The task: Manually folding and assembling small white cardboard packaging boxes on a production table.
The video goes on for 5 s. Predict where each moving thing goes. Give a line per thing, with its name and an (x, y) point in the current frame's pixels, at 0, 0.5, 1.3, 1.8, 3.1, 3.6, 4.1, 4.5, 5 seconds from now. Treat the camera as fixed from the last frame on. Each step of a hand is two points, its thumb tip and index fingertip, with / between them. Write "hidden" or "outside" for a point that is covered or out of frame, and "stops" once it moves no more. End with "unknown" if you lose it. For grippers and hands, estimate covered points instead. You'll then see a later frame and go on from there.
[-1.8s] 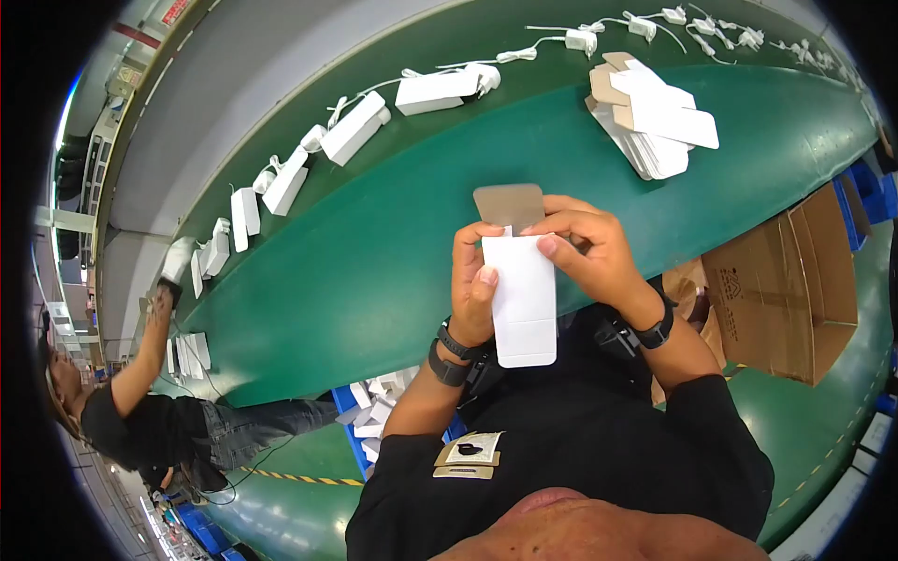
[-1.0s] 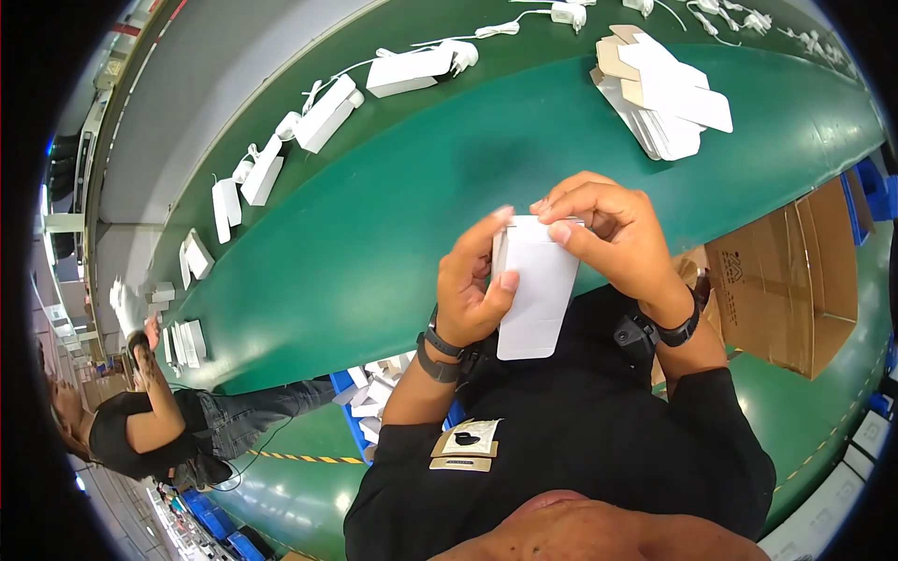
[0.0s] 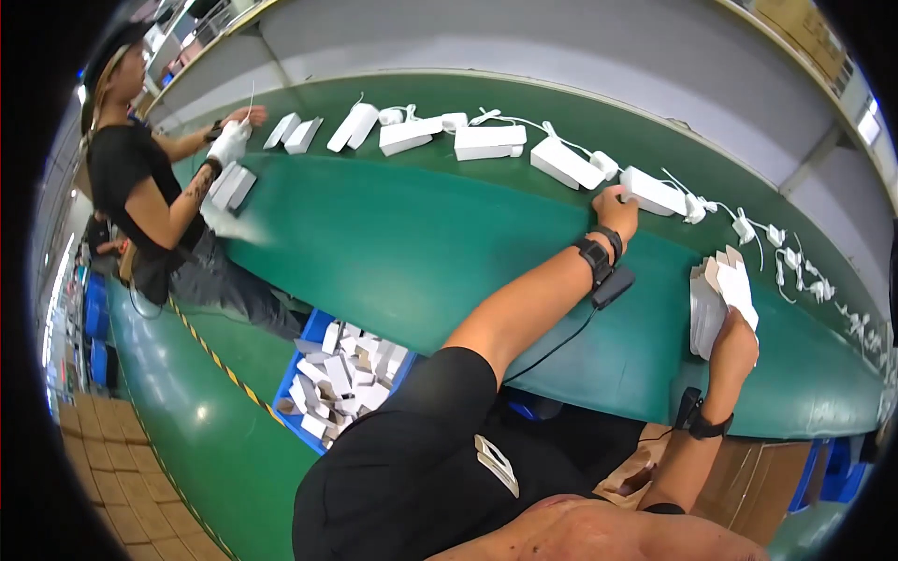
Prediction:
white cardboard box: (735, 292) (678, 294) (623, 358) (642, 361) (676, 194) (704, 205) stops
white cardboard box: hidden hidden hidden hidden (763, 298) (695, 325) (689, 375) (670, 379) (698, 384)
left hand: (629, 201)/(618, 197) (673, 356)/(674, 274) (598, 336)/(602, 274) (617, 356)/(613, 289) (659, 196)/(647, 197) (693, 348)/(695, 287) (688, 374)/(693, 316) (664, 360)/(664, 313) (676, 377)/(681, 315)
right hand: (725, 322)/(731, 312) (700, 327)/(704, 321) (641, 343)/(651, 323) (643, 349)/(642, 339) (752, 317)/(760, 304) (712, 337)/(710, 312) (702, 377)/(707, 351) (695, 358)/(690, 341) (705, 360)/(705, 352)

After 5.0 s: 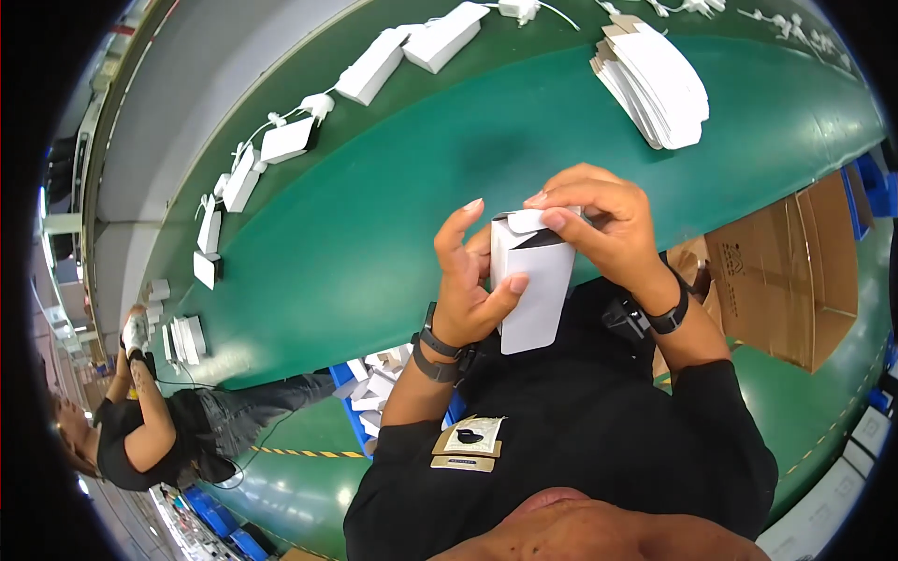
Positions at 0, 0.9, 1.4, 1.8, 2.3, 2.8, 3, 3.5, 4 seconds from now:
white cardboard box: (533, 278) (507, 43) (559, 26) stops
white cardboard box: hidden (677, 63) (613, 59) (609, 216) (619, 224) (637, 214) (650, 233) (664, 227) (665, 212)
left hand: (518, 270)/(467, 194) (471, 43)/(466, 46) (612, 112)/(570, 73) (605, 280)/(576, 144) (622, 283)/(575, 159) (626, 237)/(568, 143) (630, 239)/(602, 165) (645, 240)/(592, 148) (644, 217)/(626, 155)
right hand: (546, 224)/(539, 212) (672, 88)/(683, 65) (667, 126)/(661, 108) (642, 174)/(641, 130) (659, 219)/(646, 176) (659, 195)/(646, 168) (666, 193)/(652, 167) (675, 187)/(669, 177) (677, 192)/(667, 178)

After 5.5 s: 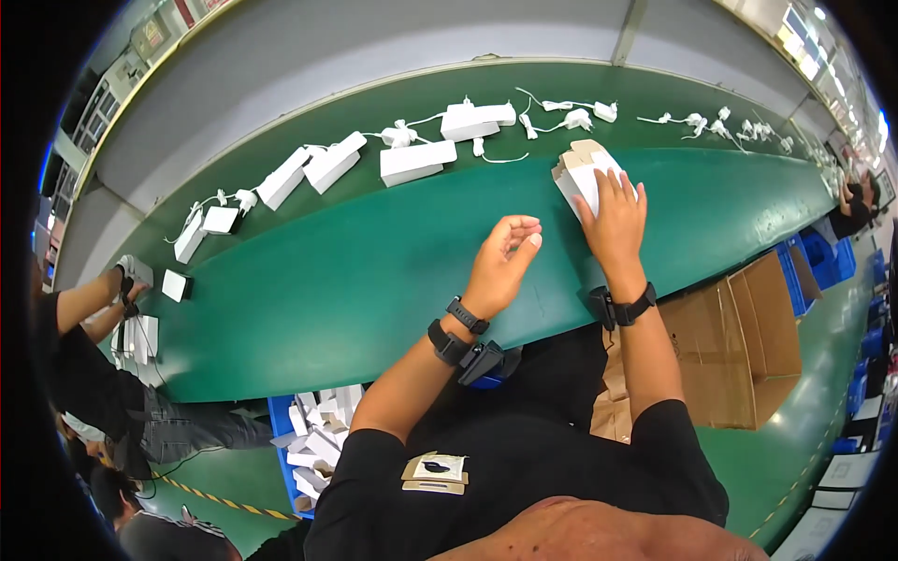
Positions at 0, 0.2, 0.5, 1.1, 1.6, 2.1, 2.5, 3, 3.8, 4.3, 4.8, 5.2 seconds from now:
white cardboard box: (595, 175) (603, 178) (606, 180) (536, 298) (554, 315) (568, 311) (571, 308) (496, 206) (546, 132) stops
white cardboard box: hidden hidden hidden hidden hidden hidden hidden hidden (659, 172) (669, 171) (607, 251) (618, 270)
left hand: (533, 237)/(534, 226) (545, 243)/(547, 232) (559, 236)/(553, 214) (530, 310)/(529, 238) (541, 303)/(524, 253) (563, 313)/(525, 238) (573, 294)/(571, 254) (488, 184)/(472, 166) (584, 190)/(585, 183) (632, 244)/(625, 221) (610, 268)/(603, 222) (625, 269)/(586, 220)
right hand: (591, 192)/(598, 183) (598, 198)/(604, 192) (607, 202)/(607, 192) (574, 284)/(566, 257) (578, 282)/(569, 268) (590, 275)/(585, 267) (600, 265)/(590, 257) (611, 366)/(594, 347) (659, 192)/(665, 179) (663, 200)/(663, 195) (642, 261)/(639, 230) (655, 243)/(647, 230)

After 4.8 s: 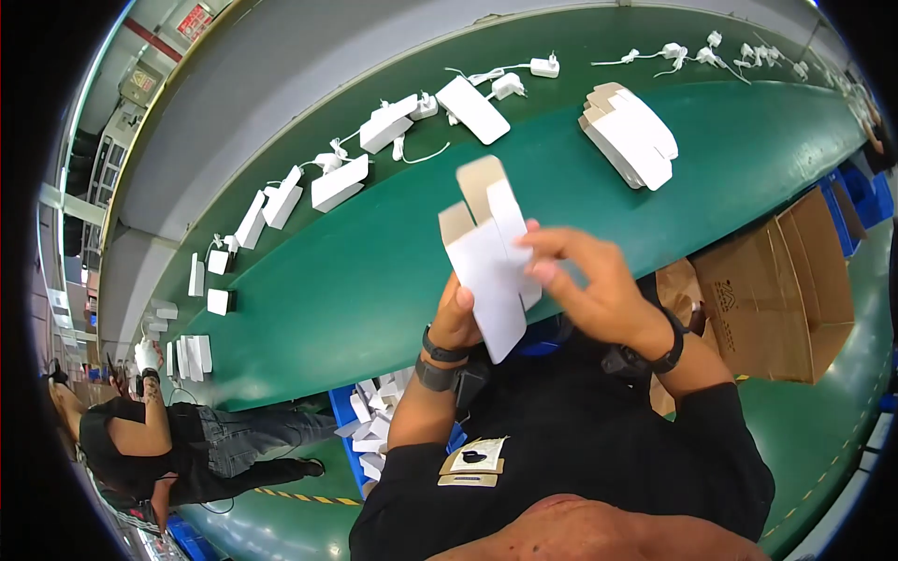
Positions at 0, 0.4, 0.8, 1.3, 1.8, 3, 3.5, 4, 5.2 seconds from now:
white cardboard box: (491, 264) (523, 279) (565, 292) (591, 286) (602, 263) (531, 64) stops
white cardboard box: hidden hidden hidden hidden hidden (592, 176) (662, 246) (639, 232) (668, 238)
left hand: (475, 293)/(509, 218) (514, 284)/(490, 218) (547, 292)/(507, 232) (578, 298)/(530, 223) (586, 271)/(571, 216) (601, 193)/(581, 144) (666, 291)/(634, 197) (652, 241)/(604, 169) (647, 239)/(632, 204)
right hand: (533, 274)/(529, 233) (565, 243)/(559, 223) (588, 254)/(574, 237) (605, 245)/(596, 240) (619, 248)/(606, 234) (634, 190)/(626, 163) (676, 240)/(671, 216) (677, 213)/(663, 178) (681, 223)/(666, 209)

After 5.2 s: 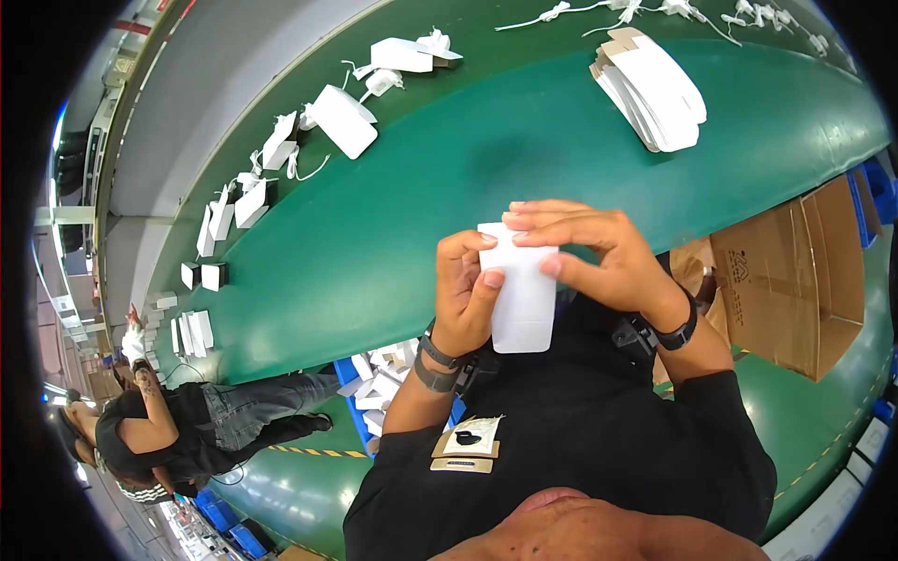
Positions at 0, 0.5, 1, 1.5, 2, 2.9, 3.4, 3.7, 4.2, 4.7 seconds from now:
white cardboard box: (521, 285) (509, 56) (497, 22) stops
white cardboard box: hidden (672, 79) (583, 88) (586, 233) (606, 254) (657, 255) (617, 157) (570, 27) (598, 6) (598, 6)
white cardboard box: hidden hidden hidden hidden hidden hidden hidden (733, 76) (744, 52) (741, 196)
left hand: (504, 277)/(486, 233) (480, 48)/(454, 43) (572, 112)/(541, 85) (577, 273)/(585, 170) (596, 246)/(569, 176) (640, 260)/(614, 182) (611, 139)/(589, 108) (547, 23)/(533, 29) (636, 44)/(621, 37) (693, 211)/(685, 147)
right hand: (545, 263)/(527, 242) (670, 124)/(677, 97) (651, 150)/(643, 127) (633, 195)/(615, 170) (629, 210)/(616, 172) (670, 222)/(662, 207) (689, 136)/(689, 107) (714, 102)/(722, 86) (738, 98)/(737, 86) (715, 172)/(701, 144)

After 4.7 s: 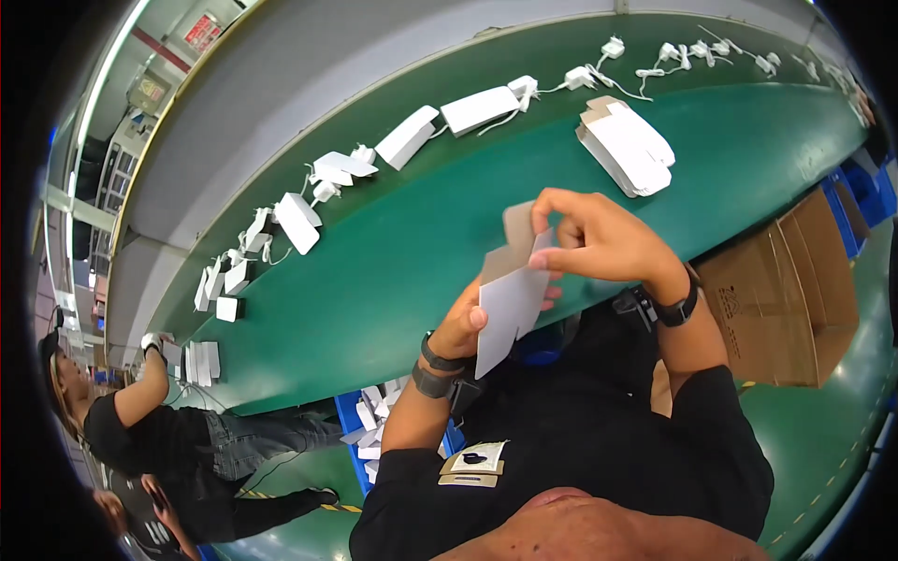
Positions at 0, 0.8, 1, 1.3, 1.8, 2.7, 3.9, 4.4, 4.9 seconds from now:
white cardboard box: (511, 292) (554, 299) (558, 295) (568, 288) (568, 273) (533, 89) (591, 63) (591, 63) hidden
white cardboard box: hidden hidden hidden hidden hidden (665, 133) (618, 238) (625, 268) (642, 271)
left hand: (482, 308)/(526, 242) (532, 278)/(498, 236) (546, 289)/(502, 237) (557, 298)/(517, 244) (548, 280)/(538, 248) (520, 74)/(502, 67) (628, 241)/(577, 183) (611, 252)/(571, 220) (634, 264)/(604, 212)
right hand: (548, 262)/(542, 236) (572, 262)/(565, 257) (574, 267)/(570, 259) (578, 266)/(577, 255) (580, 265)/(572, 252) (668, 159)/(668, 144) (642, 219)/(627, 193) (639, 222)/(631, 221) (652, 227)/(646, 222)

